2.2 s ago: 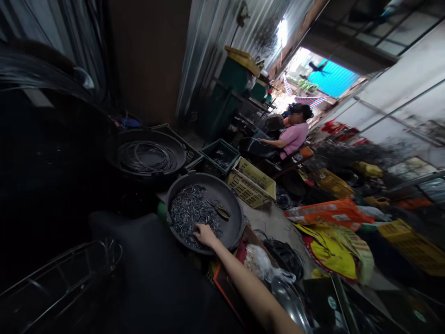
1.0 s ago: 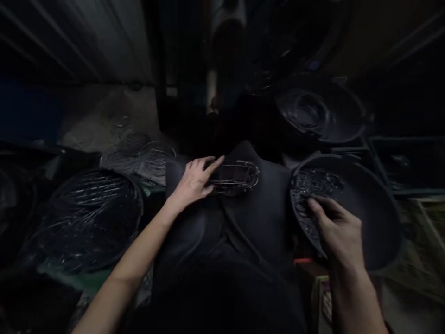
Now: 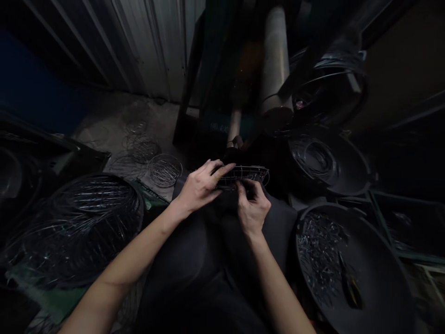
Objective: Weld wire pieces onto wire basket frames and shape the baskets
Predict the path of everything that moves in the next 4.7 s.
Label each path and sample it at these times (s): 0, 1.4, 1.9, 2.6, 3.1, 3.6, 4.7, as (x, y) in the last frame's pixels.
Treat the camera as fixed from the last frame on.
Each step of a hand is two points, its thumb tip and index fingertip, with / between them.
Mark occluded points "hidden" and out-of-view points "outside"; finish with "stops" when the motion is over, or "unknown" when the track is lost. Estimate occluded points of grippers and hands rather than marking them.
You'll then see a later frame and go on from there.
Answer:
round wire basket: (240, 179) (245, 156) (247, 178) (250, 205) (244, 207) (238, 204) (239, 179)
short wire piece: hidden hidden hidden hidden (297, 246) (275, 231) (240, 179)
left hand: (222, 188)/(232, 165) (220, 165)/(236, 141) unknown
right hand: (239, 183)/(239, 183) (241, 163)/(238, 159) (335, 270)/(336, 266) (322, 268)/(322, 269) (300, 252)/(295, 248) (282, 241)/(279, 239) (239, 186)/(238, 185)

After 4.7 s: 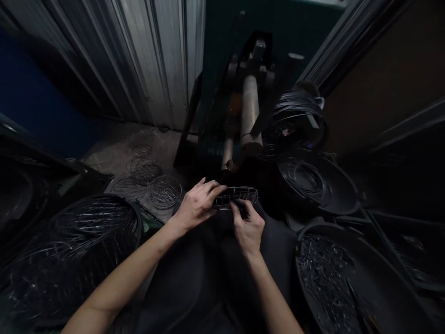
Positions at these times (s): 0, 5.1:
right hand: (233, 204)/(233, 203) (333, 308)/(331, 300)

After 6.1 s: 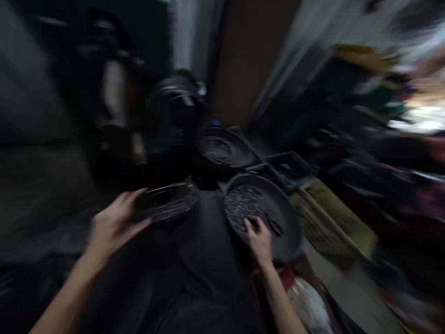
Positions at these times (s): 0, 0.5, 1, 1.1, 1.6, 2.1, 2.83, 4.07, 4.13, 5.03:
round wire basket: (165, 202) (152, 195) (144, 187) (143, 186) (141, 179) (139, 175) (142, 179) (156, 209) (157, 210) (158, 216)
short wire piece: hidden (159, 189) (143, 184) (143, 183) (142, 177) (140, 173) hidden hidden hidden hidden
left hand: (151, 214)/(148, 190) (138, 206)/(139, 182) (129, 203)/(124, 178) (128, 201)/(124, 177) (129, 194)/(123, 171) (128, 191)/(122, 168) (127, 194)/(122, 172) unknown
right hand: (244, 219)/(243, 219) (157, 190)/(164, 194) (142, 187)/(145, 189) (142, 186)/(145, 187) (140, 180)/(143, 181) (138, 177)/(141, 178) (166, 190)/(169, 181) (357, 178)/(393, 177) (313, 190)/(326, 185) (228, 255)/(230, 255)

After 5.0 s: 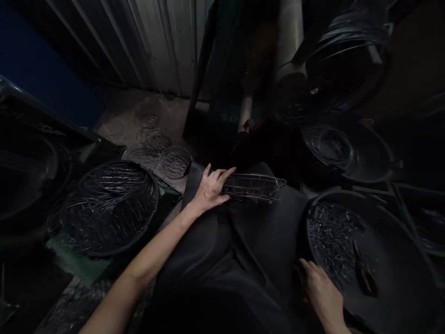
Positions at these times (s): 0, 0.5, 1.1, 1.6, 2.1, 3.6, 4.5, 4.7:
round wire basket: (252, 187) (261, 178) (258, 161) (256, 147) (255, 144) (254, 184) (245, 192) (251, 188)
short wire piece: hidden (274, 190) (258, 158) (254, 146) (254, 141) hidden hidden hidden
left hand: (229, 193)/(234, 168) (238, 179)/(257, 161) (235, 169)/(249, 146) unknown
right hand: (300, 264)/(297, 264) (278, 193)/(272, 195) (258, 163)/(255, 166) (254, 153)/(251, 153) (254, 148)/(252, 148) (314, 242)/(315, 242) (337, 266)/(326, 259) (339, 252)/(340, 252)

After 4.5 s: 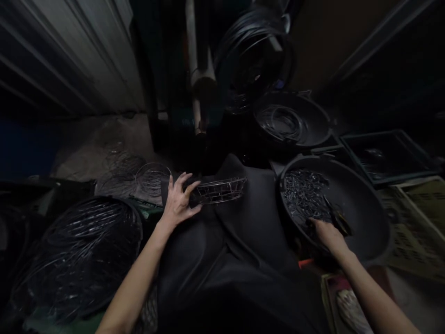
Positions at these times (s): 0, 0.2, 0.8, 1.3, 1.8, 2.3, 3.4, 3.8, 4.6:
round wire basket: (217, 191) (220, 185) (228, 189) (217, 170) (209, 159) (209, 150) (210, 141) (214, 150) (190, 214)
short wire piece: hidden hidden (238, 194) (216, 172) (205, 156) (205, 148) (205, 141) hidden hidden
left hand: (198, 203)/(198, 182) (202, 197)/(202, 174) (215, 201)/(215, 178) (206, 184)/(204, 160) (200, 172)/(196, 149) (197, 164)/(195, 141) (197, 154)/(195, 132) (200, 164)/(196, 141) (153, 244)/(158, 242)
right hand: (315, 225)/(306, 222) (311, 213)/(312, 212) (240, 196)/(242, 198) (214, 175)/(217, 178) (204, 159)/(206, 163) (205, 153)/(206, 155) (204, 144)/(204, 146) (247, 154)/(249, 144) (217, 195)/(214, 205)

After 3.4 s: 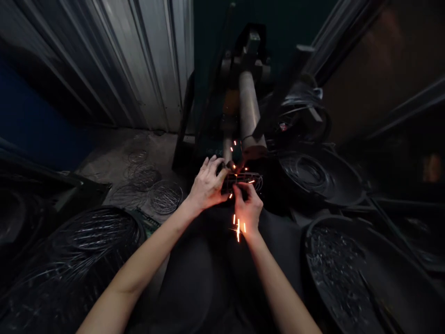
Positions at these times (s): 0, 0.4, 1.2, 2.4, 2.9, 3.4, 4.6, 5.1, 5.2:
round wire basket: (241, 184) (245, 194) (202, 254) (226, 255) (292, 230) (285, 199) (289, 190) (282, 199) (269, 203)
left hand: (225, 192)/(228, 171) (226, 204)/(229, 181) (154, 280)/(160, 280) (165, 242)/(174, 224) (217, 186)/(227, 190) (211, 170)/(229, 174) unknown
right hand: (236, 186)/(234, 187) (284, 210)/(286, 199) (236, 240)/(230, 250) (275, 258)/(269, 222) unknown

